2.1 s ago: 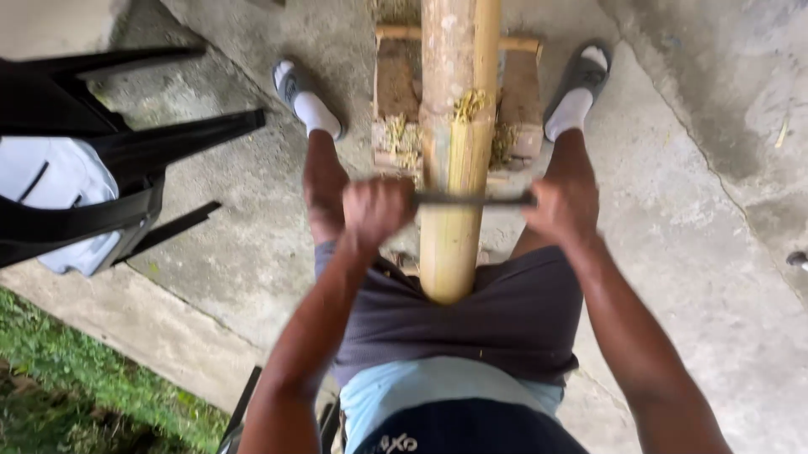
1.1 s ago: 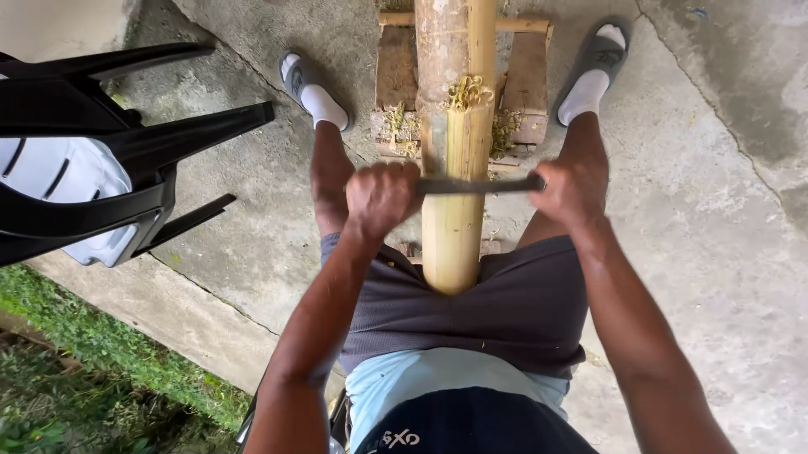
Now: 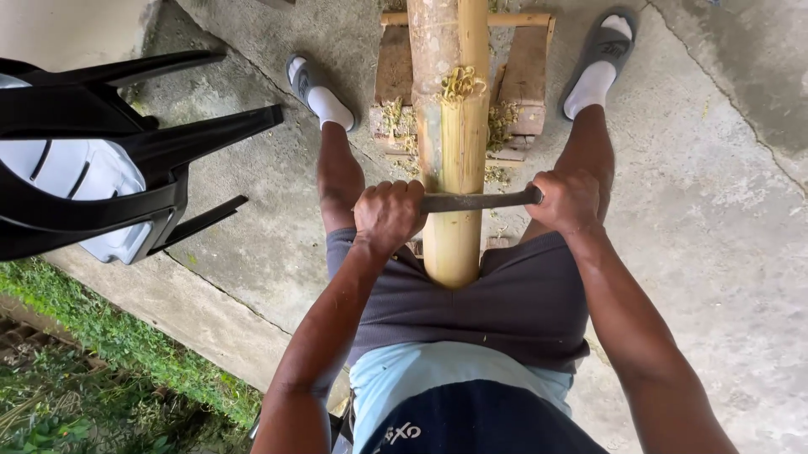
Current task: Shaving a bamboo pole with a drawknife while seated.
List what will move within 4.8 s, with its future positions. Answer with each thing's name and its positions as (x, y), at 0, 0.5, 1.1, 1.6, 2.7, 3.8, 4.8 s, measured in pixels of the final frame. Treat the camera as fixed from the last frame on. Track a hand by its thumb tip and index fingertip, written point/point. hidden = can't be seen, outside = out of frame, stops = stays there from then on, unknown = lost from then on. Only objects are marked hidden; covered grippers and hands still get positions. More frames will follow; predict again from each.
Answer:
long dark-bladed knife: (475, 202) (483, 115) (478, 193) (476, 198) (462, 89) (463, 112) (476, 104)
left hand: (417, 205)/(409, 205) (422, 94)/(398, 102) (430, 181)/(409, 197) (428, 187)/(411, 196) (425, 97)/(386, 100) (431, 122)/(393, 132) (459, 102)/(416, 96)
right hand: (529, 187)/(534, 191) (540, 108)/(562, 111) (538, 177)/(542, 177) (534, 185)/(537, 183) (481, 99)/(509, 95) (484, 127)/(523, 139) (501, 121)/(531, 141)

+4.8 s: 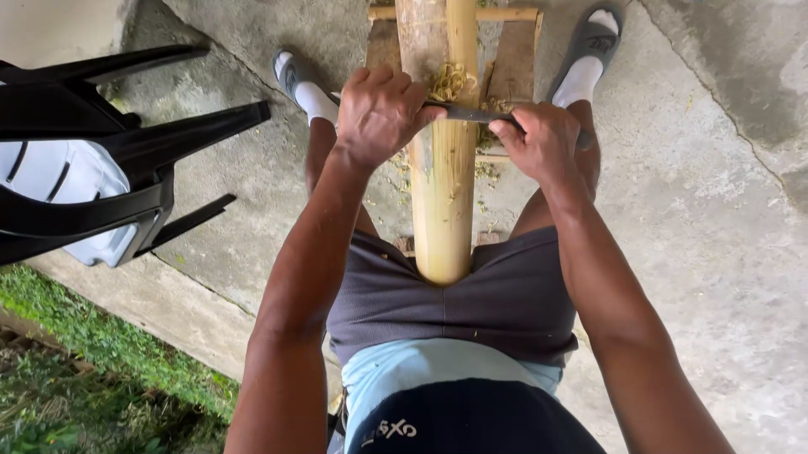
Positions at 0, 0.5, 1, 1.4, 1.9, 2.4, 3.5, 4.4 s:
long dark-bladed knife: (465, 113) (468, 150) (454, 124) (456, 124) (474, 174) (469, 186) (470, 166) (471, 229)
left hand: (449, 113)/(407, 108) (446, 149)/(406, 147) (417, 129)/(390, 128) (421, 130)/(398, 125) (436, 181)/(424, 168) (431, 193)/(409, 193) (435, 175)/(418, 158) (441, 231)/(419, 224)
right hand: (490, 130)/(519, 148) (493, 151)/(509, 160) (478, 134)/(512, 146) (482, 134)/(520, 146) (499, 184)/(535, 195) (490, 196)/(525, 211) (497, 173)/(532, 187) (495, 233)/(528, 243)

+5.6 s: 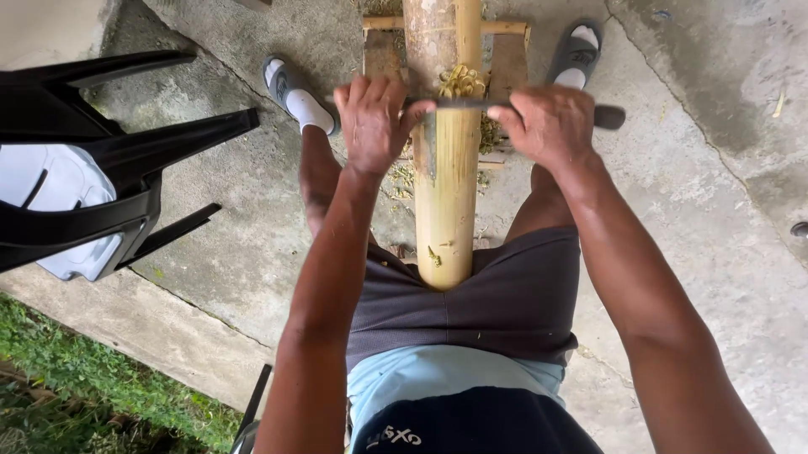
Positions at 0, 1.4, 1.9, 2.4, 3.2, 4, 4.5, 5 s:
long dark-bladed knife: (470, 103) (484, 159) (481, 206) (490, 115) (488, 192) (465, 233) (470, 236) (424, 132)
left hand: (436, 107)/(403, 101) (464, 158)/(431, 158) (458, 207)/(430, 206) (471, 119)/(437, 112) (463, 195)/(436, 186) (442, 234)/(414, 235) (437, 236)/(415, 219) (448, 226)/(437, 201)
right hand: (486, 109)/(524, 123) (502, 163)/(526, 177) (496, 204)/(519, 213) (506, 126)/(530, 133) (505, 199)/(529, 209) (482, 232)/(508, 236) (502, 258)/(521, 250) (461, 213)/(486, 204)

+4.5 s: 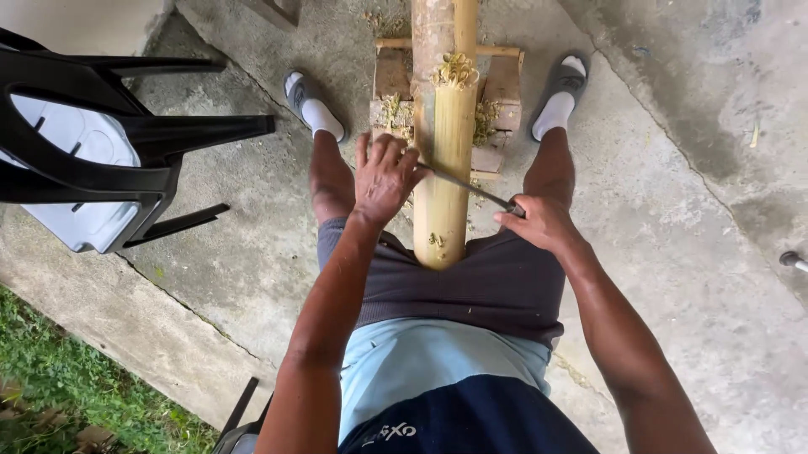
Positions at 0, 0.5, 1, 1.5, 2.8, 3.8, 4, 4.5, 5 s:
long dark-bladed knife: (465, 185) (429, 94) (426, 96) (428, 128) (429, 90) (434, 123) (435, 155) (433, 141) (434, 81)
thick bamboo pole: (443, 134) (453, 115) (448, 105) (447, 113) (427, 83) stops
left hand: (432, 172)/(413, 155) (444, 174)/(437, 163) (443, 177)/(409, 167) (470, 190)/(413, 168) (368, 73)/(355, 87) (375, 107)/(362, 119) (376, 135)/(363, 152) (375, 127)/(363, 139) (369, 53)/(360, 69)
right hand: (496, 216)/(516, 215) (458, 169)/(483, 166) (449, 171)/(474, 161) (483, 167)/(495, 162) (490, 92)/(494, 86) (491, 130)/(492, 124) (494, 156)/(493, 150) (492, 148)/(500, 144) (488, 89)/(496, 85)

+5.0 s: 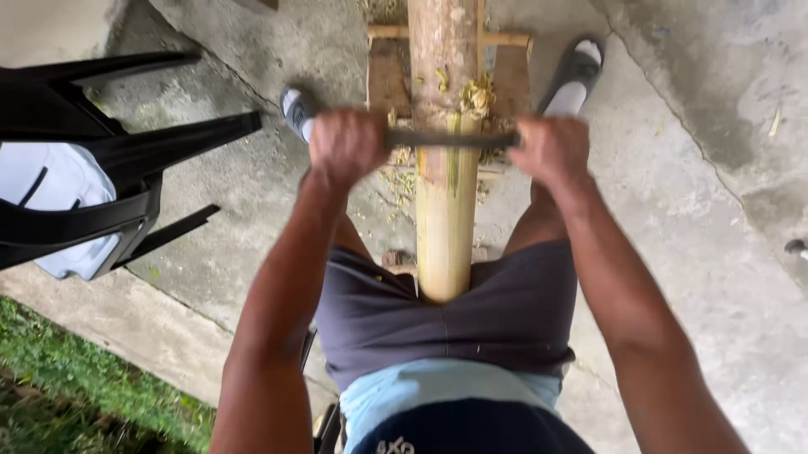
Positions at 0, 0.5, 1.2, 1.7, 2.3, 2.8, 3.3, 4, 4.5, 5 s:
long dark-bladed knife: (452, 139) (460, 128) (461, 126) (472, 131) (463, 169) (465, 222) (457, 178) (467, 212) (465, 135) (465, 157)
left hand: (378, 114)/(368, 129) (392, 112)/(380, 123) (394, 102)/(381, 113) (406, 118)/(391, 127) (390, 151)/(381, 169) (395, 216)/(387, 228) (389, 169)/(381, 176) (399, 198)/(389, 209) (395, 123)/(386, 135) (393, 152)/(387, 165)
right hand: (512, 142)/(521, 138) (515, 130)/(527, 125) (517, 123)/(529, 122) (529, 128)/(537, 127) (532, 168)/(544, 173) (525, 212)/(535, 216) (515, 175)/(532, 173) (524, 207)/(534, 206) (530, 143)/(540, 141) (530, 148)/(547, 150)

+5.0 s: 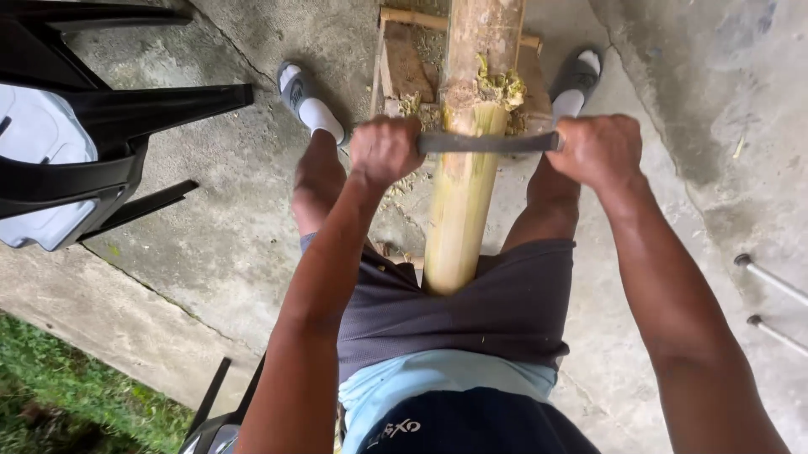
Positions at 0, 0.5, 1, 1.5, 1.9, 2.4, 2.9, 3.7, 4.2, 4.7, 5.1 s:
long dark-bladed knife: (487, 144) (473, 207) (476, 156) (482, 136) (478, 179) (483, 152) (480, 211) (477, 153) (472, 197) (475, 147) (474, 131)
left hand: (415, 130)/(406, 142) (407, 190)/(403, 194) (401, 136)/(397, 146) (421, 104)/(400, 125) (414, 157)/(405, 169) (416, 130)/(405, 147) (414, 200)/(411, 198) (424, 142)/(403, 156) (408, 187)/(402, 189) (403, 146)/(400, 148) (423, 92)/(403, 98)
right hand: (550, 142)/(567, 145) (533, 207)/(543, 206) (531, 172)/(551, 168) (544, 144)/(561, 153) (534, 188)/(543, 184) (550, 157)/(562, 150) (539, 213)/(553, 213) (545, 156)/(559, 154) (539, 189)/(550, 200) (543, 150)/(552, 148) (530, 142)/(537, 137)

